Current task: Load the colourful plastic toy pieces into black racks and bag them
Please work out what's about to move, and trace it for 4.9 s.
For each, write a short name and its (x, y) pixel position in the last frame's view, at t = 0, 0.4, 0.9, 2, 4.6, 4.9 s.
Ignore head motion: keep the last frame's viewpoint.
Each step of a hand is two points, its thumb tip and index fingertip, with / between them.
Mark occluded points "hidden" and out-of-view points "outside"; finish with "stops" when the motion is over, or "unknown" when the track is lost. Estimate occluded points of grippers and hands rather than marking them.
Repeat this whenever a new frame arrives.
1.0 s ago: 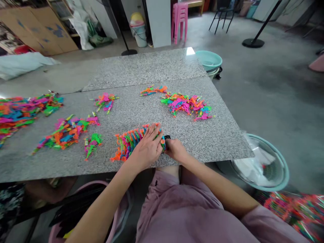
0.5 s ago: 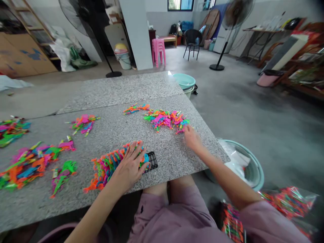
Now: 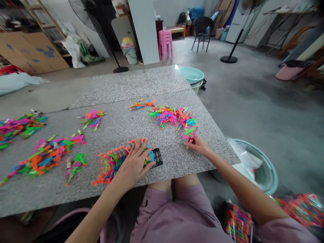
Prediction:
pink and green toy gun: (190, 134) (161, 143) (151, 146) (151, 152) (151, 152) hidden
pink and orange toy gun: (183, 119) (183, 119) (183, 119) (179, 136) (155, 156) (155, 156)
green and blue toy gun: (192, 122) (192, 122) (192, 122) (192, 122) (192, 122) (184, 133)
right hand: (186, 144)/(189, 144) (157, 150)/(155, 145) (153, 150)/(148, 145) (176, 147)/(178, 144) (198, 124)/(196, 125) (183, 144)/(180, 139)

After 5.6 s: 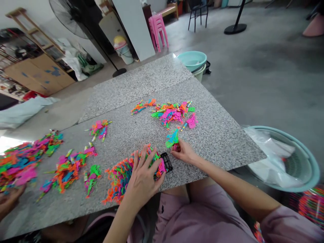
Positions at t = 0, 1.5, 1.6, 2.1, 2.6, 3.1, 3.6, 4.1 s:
pink toy gun: (190, 122) (192, 126) (190, 126) (173, 158) (161, 166) (154, 177) stops
pink toy gun: hidden hidden hidden (174, 122) (174, 122) (170, 119) (176, 139) (178, 144)
left hand: (161, 171)/(164, 161) (162, 168)/(163, 160) (164, 169)/(163, 160) (162, 168)/(162, 152) (162, 167)/(157, 147) (164, 168)/(164, 156) (159, 184)/(158, 164) (161, 180)/(160, 164)
right hand: (173, 152)/(174, 148) (191, 135)/(195, 132) (193, 134)/(195, 133) (171, 166)/(171, 164) (171, 167)/(169, 167) (173, 135)/(170, 128) (179, 130)/(177, 133) (180, 152)/(180, 150)

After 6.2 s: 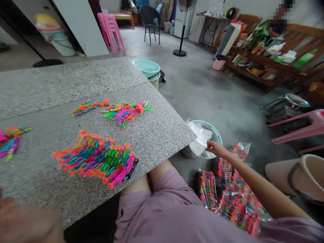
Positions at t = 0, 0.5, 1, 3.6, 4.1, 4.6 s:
black plastic rack for toy pieces: (99, 161) (99, 161) (99, 161) (143, 196) (137, 191) (140, 187)
clear plastic bag: (201, 142) (207, 157) (183, 154) (112, 151) (116, 147) (123, 160)
right hand: (205, 150)/(208, 150) (205, 153)/(210, 155) (192, 152)/(194, 150) (145, 161)/(149, 163) (153, 160)/(150, 161) (165, 173)/(163, 173)

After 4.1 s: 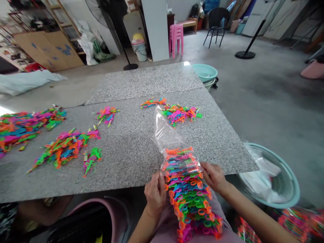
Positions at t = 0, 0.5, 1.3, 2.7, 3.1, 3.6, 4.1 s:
black plastic rack for toy pieces: (190, 194) (193, 192) (219, 200) hidden outside outside (167, 216)
clear plastic bag: (171, 142) (175, 156) (206, 175) outside outside outside (155, 155)
left hand: (161, 177)/(164, 174) (168, 200)/(172, 200) (187, 196)/(187, 207) outside/(284, 173) outside outside unknown
right hand: (202, 169)/(198, 168) (216, 190)/(212, 189) (243, 210)/(247, 225) outside outside outside (220, 178)/(213, 171)

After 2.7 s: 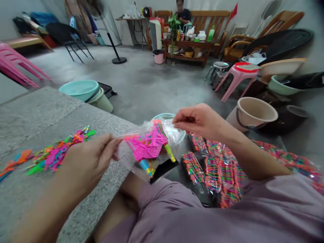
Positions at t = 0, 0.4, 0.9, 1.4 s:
black plastic rack for toy pieces: (152, 155) (163, 135) (101, 129) hidden
clear plastic bag: (149, 148) (161, 126) (91, 111) hidden
left hand: (127, 140)/(118, 151) (136, 109)/(139, 115) (13, 34)/(30, 49) unknown
right hand: (173, 127)/(174, 129) (172, 108)/(174, 108) (138, 131)/(138, 128) unknown

